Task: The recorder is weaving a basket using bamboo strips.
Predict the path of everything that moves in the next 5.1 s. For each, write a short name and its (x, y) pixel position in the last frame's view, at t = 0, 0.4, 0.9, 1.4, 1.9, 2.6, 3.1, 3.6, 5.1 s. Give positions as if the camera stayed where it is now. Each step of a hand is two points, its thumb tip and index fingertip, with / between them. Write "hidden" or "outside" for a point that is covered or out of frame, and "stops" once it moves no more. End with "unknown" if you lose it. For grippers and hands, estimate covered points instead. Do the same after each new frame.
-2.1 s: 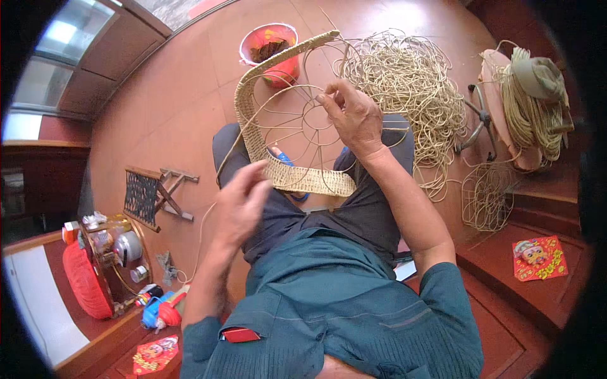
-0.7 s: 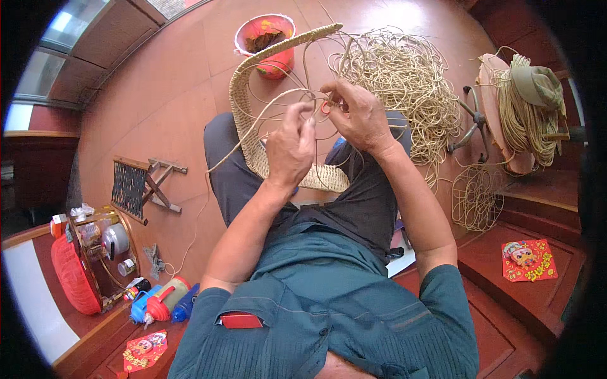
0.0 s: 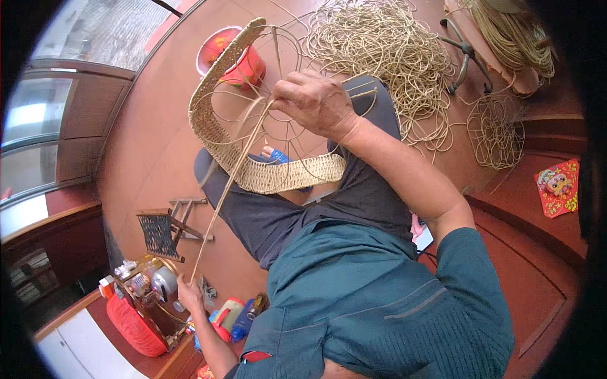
long tan weaving strip: (224, 194) (209, 208) (215, 122) (221, 122) (221, 118) (269, 150) (210, 202) (240, 238) (237, 142)
left hand: (192, 281)/(181, 275) (171, 319)/(172, 323) (244, 180)/(241, 166) (291, 129)/(255, 102) (295, 115)/(255, 88) (263, 191)/(251, 176) (156, 286)/(165, 287) (143, 289)/(144, 294) (301, 107)/(291, 102)
right hand: (275, 105)/(285, 98) (276, 101)/(288, 94) (276, 95)/(280, 88) (286, 96)/(284, 93) (288, 98)/(278, 85) (280, 104)/(283, 93) (273, 104)/(281, 95) (270, 98)/(286, 93) (293, 94)/(287, 87)

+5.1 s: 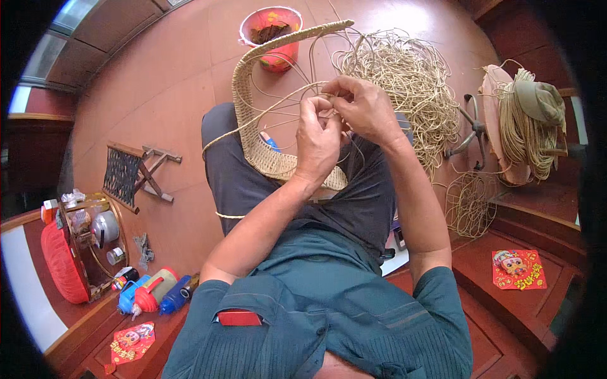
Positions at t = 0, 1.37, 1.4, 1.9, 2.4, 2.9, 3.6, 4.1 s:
partly woven wire basket frame: (296, 109) (298, 101) (298, 102) (300, 99) (297, 97) (308, 104) stops
long tan weaving strip: (261, 114) (261, 138) (254, 140) (193, 160) (245, 127) (310, 86) (334, 58) (334, 58)
left hand: (337, 112)/(329, 103) (204, 171)/(205, 166) (187, 175)/(189, 171) (75, 254)/(85, 259) (126, 142)/(125, 133) (309, 88)/(304, 84) (341, 31)/(335, 21) (347, 22)/(335, 14)
right hand: (336, 97)/(332, 89) (323, 100)/(329, 94) (322, 99)/(328, 95) (316, 97)/(323, 93) (314, 93)/(323, 93) (318, 97)/(327, 98) (317, 96)/(332, 96) (327, 95)/(336, 92)

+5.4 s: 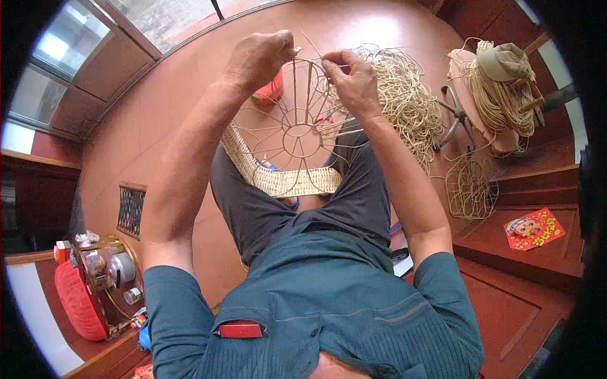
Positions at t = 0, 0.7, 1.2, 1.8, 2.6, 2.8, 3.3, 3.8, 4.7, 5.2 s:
left hand: (297, 50)/(285, 47) (296, 51)/(285, 48) (295, 52)/(286, 48) (297, 50)/(287, 48) (296, 53)/(287, 49) (294, 56)/(287, 43) (294, 53)/(284, 50) (290, 46)/(284, 40) (316, 55)/(311, 50) (333, 48)/(326, 43)
right hand: (324, 62)/(324, 60) (306, 60)/(307, 59) (318, 64)/(315, 66) (316, 64)/(316, 68) (310, 64)/(308, 67) (309, 63)/(307, 65) (296, 64)/(299, 60) stops

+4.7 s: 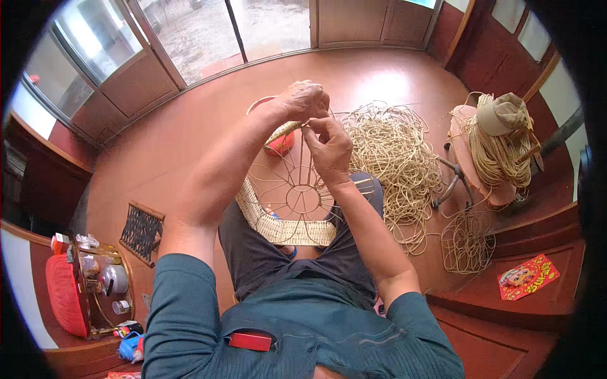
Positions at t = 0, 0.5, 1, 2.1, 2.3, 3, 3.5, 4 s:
long tan weaving strip: (303, 156) (302, 158) (307, 139) (304, 137) (306, 137) (305, 144) stops
left hand: (324, 117)/(321, 112) (341, 112)/(335, 106) (308, 144)/(304, 144) (315, 136)/(306, 142) (313, 135)/(306, 141) (306, 150)/(300, 138) (309, 152)/(304, 148) (300, 157)/(298, 154)

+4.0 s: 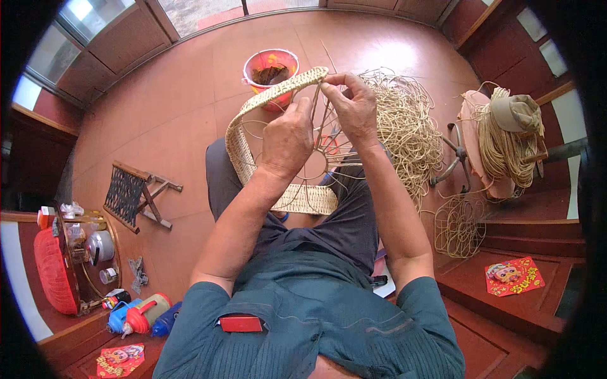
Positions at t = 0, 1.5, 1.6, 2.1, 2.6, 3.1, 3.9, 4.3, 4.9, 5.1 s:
partly woven wire basket frame: (290, 146) (295, 140) (294, 140) (295, 142) (294, 143) (291, 142) (298, 137) stops
long tan weaving strip: (315, 104) (303, 138) (302, 139) (304, 144) (298, 223) (308, 176) (260, 186) (240, 196) (235, 164) (227, 164)
left hand: (307, 115)/(305, 111) (301, 125)/(302, 120) (302, 126)/(300, 119) (301, 128)/(301, 118) (308, 172)/(312, 175) (305, 197)/(313, 192) (221, 243)/(218, 246) (187, 281)/(183, 283) (154, 222)/(157, 230) (196, 177)/(189, 162)
right hand: (325, 85)/(326, 84) (300, 179)/(304, 150) (300, 174)/(303, 146) (301, 166)/(297, 166) (293, 258)/(291, 249) (314, 163)/(315, 149) (313, 141)/(311, 135) (314, 138)/(312, 133) (311, 128)/(316, 125) (313, 125)/(317, 122)

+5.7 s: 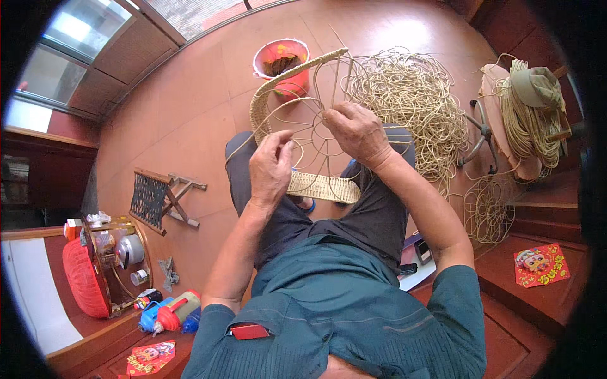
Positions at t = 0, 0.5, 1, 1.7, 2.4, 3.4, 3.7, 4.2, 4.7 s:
long tan weaving strip: (261, 124) (268, 127) (269, 129) (269, 124) (268, 117) (217, 202) (261, 152) (246, 160) (242, 141)
left hand: (289, 143)/(286, 130) (328, 124)/(323, 106) (333, 122)/(331, 112) (326, 126)/(321, 120) (319, 139)/(315, 138) (157, 278)/(154, 282) (227, 184)/(218, 167) (306, 106)/(303, 103) (310, 90)/(309, 83)

